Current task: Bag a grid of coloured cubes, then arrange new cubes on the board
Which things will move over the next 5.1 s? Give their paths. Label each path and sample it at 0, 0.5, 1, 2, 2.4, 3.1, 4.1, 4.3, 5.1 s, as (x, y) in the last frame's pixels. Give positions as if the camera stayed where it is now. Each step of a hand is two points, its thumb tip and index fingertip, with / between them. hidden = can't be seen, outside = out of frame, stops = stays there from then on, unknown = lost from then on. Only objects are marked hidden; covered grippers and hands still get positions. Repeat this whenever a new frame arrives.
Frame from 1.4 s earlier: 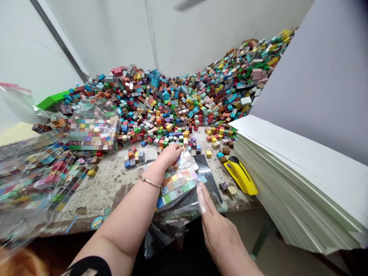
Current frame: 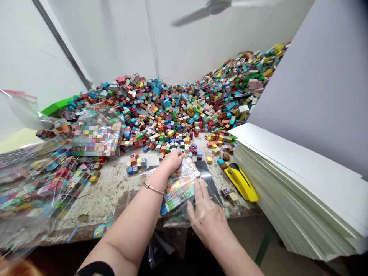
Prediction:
left hand: (185, 155)/(182, 158) (184, 154)/(182, 158) (182, 159)/(183, 159) (184, 158)/(183, 157) (186, 157)/(184, 155) (187, 159)/(185, 153) (183, 157)/(183, 157) (186, 156)/(184, 154) (185, 163)/(190, 154)
right hand: (193, 200)/(196, 180) (192, 201)/(196, 177) (195, 200)/(196, 174) (197, 203)/(196, 175) (196, 204)/(198, 173) (198, 206)/(195, 174) (199, 204)/(195, 174) (199, 204)/(195, 174) (195, 206)/(197, 170)

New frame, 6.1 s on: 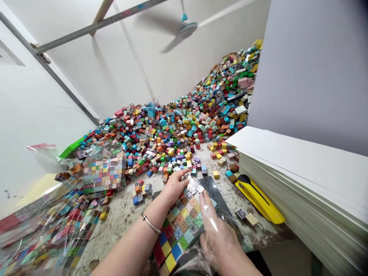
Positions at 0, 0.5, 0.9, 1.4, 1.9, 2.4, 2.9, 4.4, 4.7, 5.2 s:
left hand: (188, 181)/(190, 170) (188, 178)/(188, 170) (188, 178)/(189, 172) (187, 179)/(189, 171) (180, 179)/(182, 177) (180, 180)/(182, 176) (184, 178)/(184, 179) (185, 180)/(184, 178) (184, 179)/(184, 178) (186, 182)/(184, 178)

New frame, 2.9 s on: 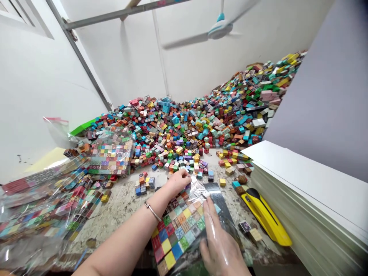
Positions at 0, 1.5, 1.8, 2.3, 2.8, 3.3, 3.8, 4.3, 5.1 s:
left hand: (190, 179)/(190, 180) (191, 181)/(190, 179) (190, 180)/(190, 179) (192, 183)/(190, 179) (193, 188)/(192, 180) (194, 187)/(191, 179) (192, 181)/(190, 178) (197, 181)/(193, 176) (197, 181)/(194, 174)

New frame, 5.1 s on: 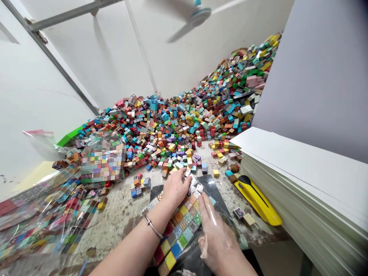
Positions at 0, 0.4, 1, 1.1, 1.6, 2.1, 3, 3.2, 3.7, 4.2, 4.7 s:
left hand: (190, 176)/(187, 169) (190, 176)/(187, 169) (190, 176)/(188, 170) (190, 176)/(187, 170) (194, 181)/(187, 170) (194, 181)/(187, 170) (182, 174)/(183, 170) (181, 174)/(182, 169) (193, 177)/(194, 172) (194, 179)/(198, 173) (198, 181)/(201, 182)
right hand: (211, 235)/(201, 198) (207, 235)/(199, 196) (204, 236)/(199, 197) (204, 235)/(199, 196) (205, 236)/(200, 193) (205, 235)/(200, 193) (205, 233)/(195, 194) (205, 234)/(194, 194) (205, 233)/(195, 193) (206, 233)/(198, 195) (210, 245)/(203, 210)

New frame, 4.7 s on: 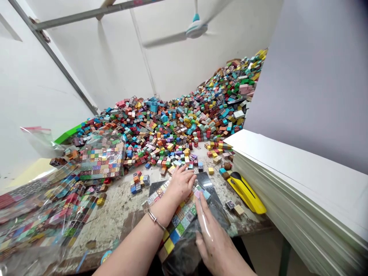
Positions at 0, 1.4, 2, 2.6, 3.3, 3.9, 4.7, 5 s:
clear plastic bag with grid of coloured cubes: (179, 215) (181, 218) (181, 216) (181, 217) (181, 217) (182, 219) stops
dark purple patterned cube: (230, 206) (230, 206) (230, 206) (230, 206) (230, 206) (230, 206) (238, 215) (230, 212)
tan cube: (239, 211) (239, 211) (239, 211) (239, 211) (239, 211) (239, 211) (247, 225) hidden
left hand: (195, 177)/(198, 178) (199, 181)/(199, 178) (195, 178)/(198, 177) (201, 184)/(197, 177) (200, 183)/(197, 178) stops
right hand: (205, 233)/(199, 201) (210, 214)/(205, 196) (204, 208)/(203, 192) (201, 209)/(203, 190) unknown

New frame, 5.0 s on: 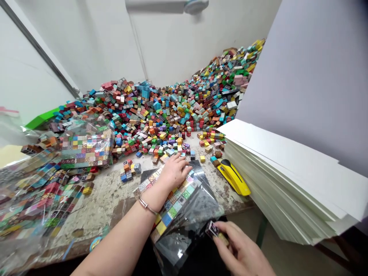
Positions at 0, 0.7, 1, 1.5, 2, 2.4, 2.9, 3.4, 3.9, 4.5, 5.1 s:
dark purple patterned cube: (220, 194) (205, 190) (206, 189) (203, 185) (202, 182) (200, 179) stops
left hand: (192, 167)/(191, 166) (191, 166)/(190, 165) (191, 166)/(189, 165) (192, 166)/(189, 165) (191, 166)/(189, 165) (191, 166)/(189, 165) (192, 166)/(189, 165) (192, 166)/(189, 165) (194, 170)/(197, 170) (195, 173)/(197, 170) (195, 174)/(198, 171)

